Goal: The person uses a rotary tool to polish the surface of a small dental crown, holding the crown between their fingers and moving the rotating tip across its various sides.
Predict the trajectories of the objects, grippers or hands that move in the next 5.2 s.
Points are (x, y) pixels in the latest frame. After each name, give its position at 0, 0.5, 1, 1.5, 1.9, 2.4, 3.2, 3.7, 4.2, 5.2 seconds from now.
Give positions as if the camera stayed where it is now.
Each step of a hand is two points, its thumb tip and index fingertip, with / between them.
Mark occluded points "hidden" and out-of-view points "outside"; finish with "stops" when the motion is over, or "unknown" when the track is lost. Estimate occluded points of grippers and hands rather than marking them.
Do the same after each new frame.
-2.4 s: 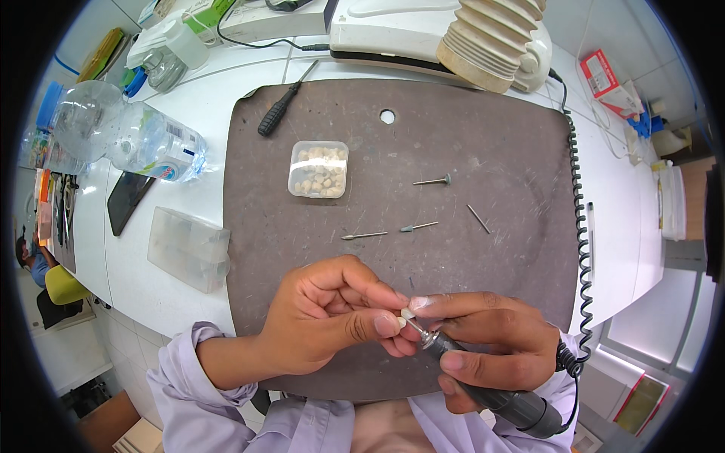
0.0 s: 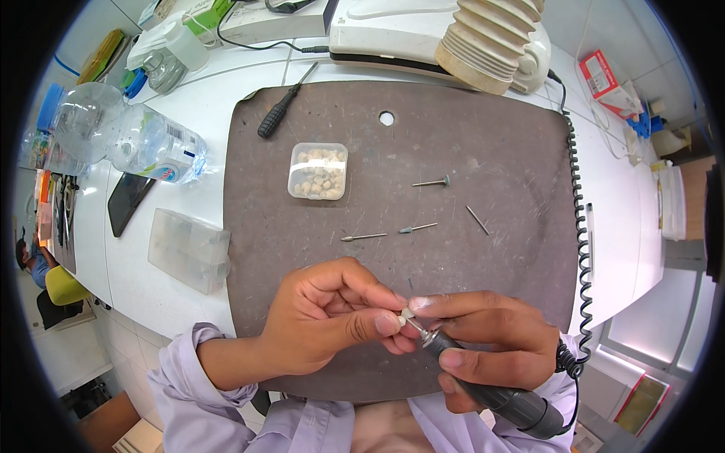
dark gray rotary handpiece: (489, 387) (492, 388) (490, 390) (490, 388) (489, 389) (488, 387) (495, 388) (507, 378) stops
right hand: (430, 379)/(445, 361) (432, 375)/(447, 362) (432, 376)/(445, 365) (430, 376)/(444, 363) (429, 376)/(444, 364) (431, 375)/(444, 360) (434, 377)/(452, 361) (442, 373)/(461, 350) stops

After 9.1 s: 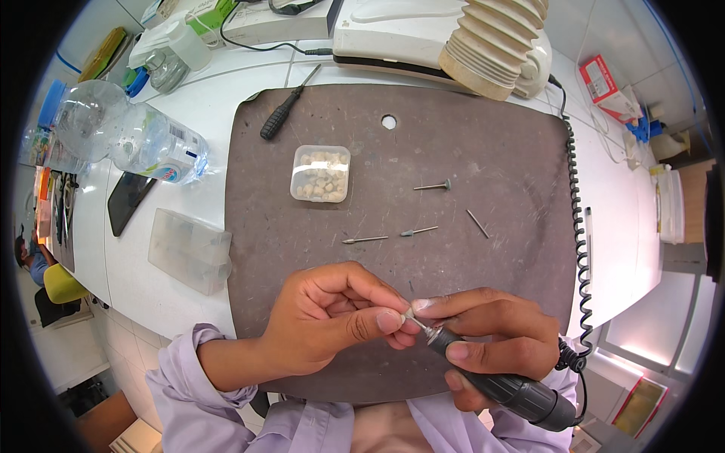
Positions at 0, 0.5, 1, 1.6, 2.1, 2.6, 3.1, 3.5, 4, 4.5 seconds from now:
dark gray rotary handpiece: (501, 382) (499, 381) (500, 382) (501, 381) (501, 381) (524, 369) (495, 339) (490, 342) (491, 336) (491, 335)
left hand: (388, 321)/(393, 307) (388, 320)/(393, 307) (388, 320)/(393, 307) (389, 317)/(393, 306) (384, 314)/(394, 305) (386, 314)/(396, 306) (396, 324)/(396, 302) (400, 332)/(391, 311) stops
right hand: (436, 377)/(456, 352) (435, 378)/(457, 352) (436, 378)/(456, 354) (437, 375)/(457, 352) (436, 374)/(457, 352) (457, 388)/(488, 349) (425, 353)/(443, 329) (428, 356)/(437, 332) (436, 349)/(441, 324) (428, 344)/(442, 319)

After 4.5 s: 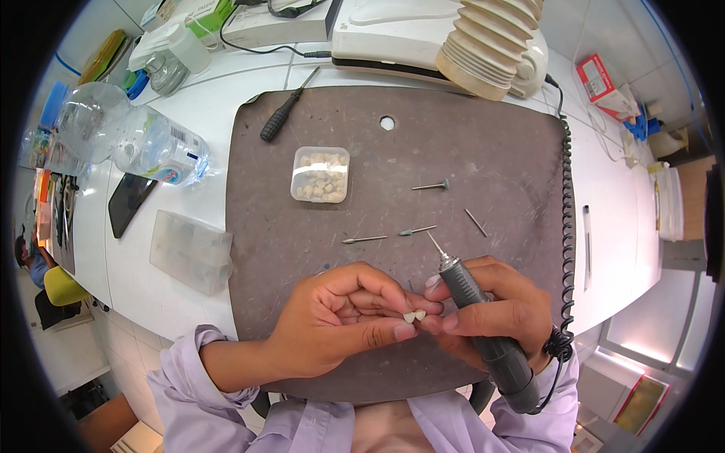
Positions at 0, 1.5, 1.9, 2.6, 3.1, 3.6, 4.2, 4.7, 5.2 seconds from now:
dark gray rotary handpiece: (489, 332) (485, 338) (521, 343) (513, 368) (512, 371) stops
left hand: (400, 334)/(398, 309) (398, 342)/(399, 315) (397, 345)/(415, 314) (393, 338)/(402, 307) (398, 338)/(396, 310) (396, 336)/(397, 311) (393, 334)/(401, 308) (393, 332)/(400, 306) (396, 330)/(395, 310)
right hand: (427, 341)/(440, 316) (422, 344)/(432, 322) (465, 372)/(474, 300) (449, 365)/(469, 341) (444, 365)/(465, 344) (441, 367)/(465, 345) unknown

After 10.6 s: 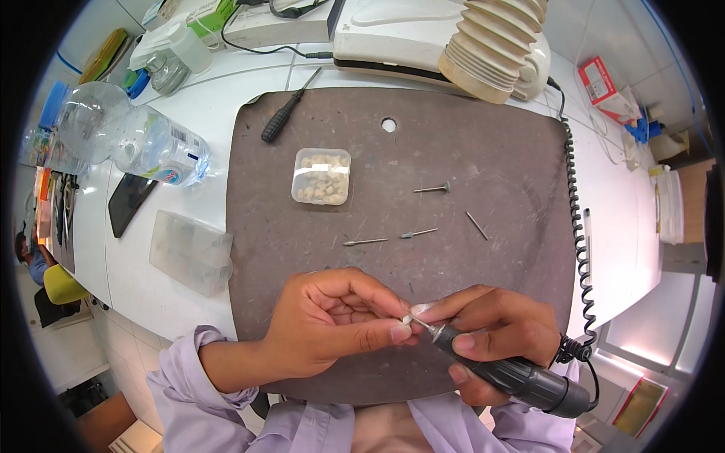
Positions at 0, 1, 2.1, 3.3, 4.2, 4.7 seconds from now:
dark gray rotary handpiece: (511, 373) (506, 373) (525, 363) (498, 338) (492, 329) (487, 333)
small white dental crown: (407, 319) (406, 318) (404, 319) (409, 326) (415, 336) (409, 319)
left hand: (395, 334)/(394, 314) (391, 334)/(399, 310) (394, 329)/(394, 312) (388, 320)/(401, 315) (396, 345)/(411, 316) (396, 335)/(393, 304)
right hand: (442, 359)/(459, 349) (439, 371)/(462, 348) (456, 374)/(478, 342) (436, 353)/(443, 330) (425, 334)/(439, 311) (416, 342)/(437, 320)

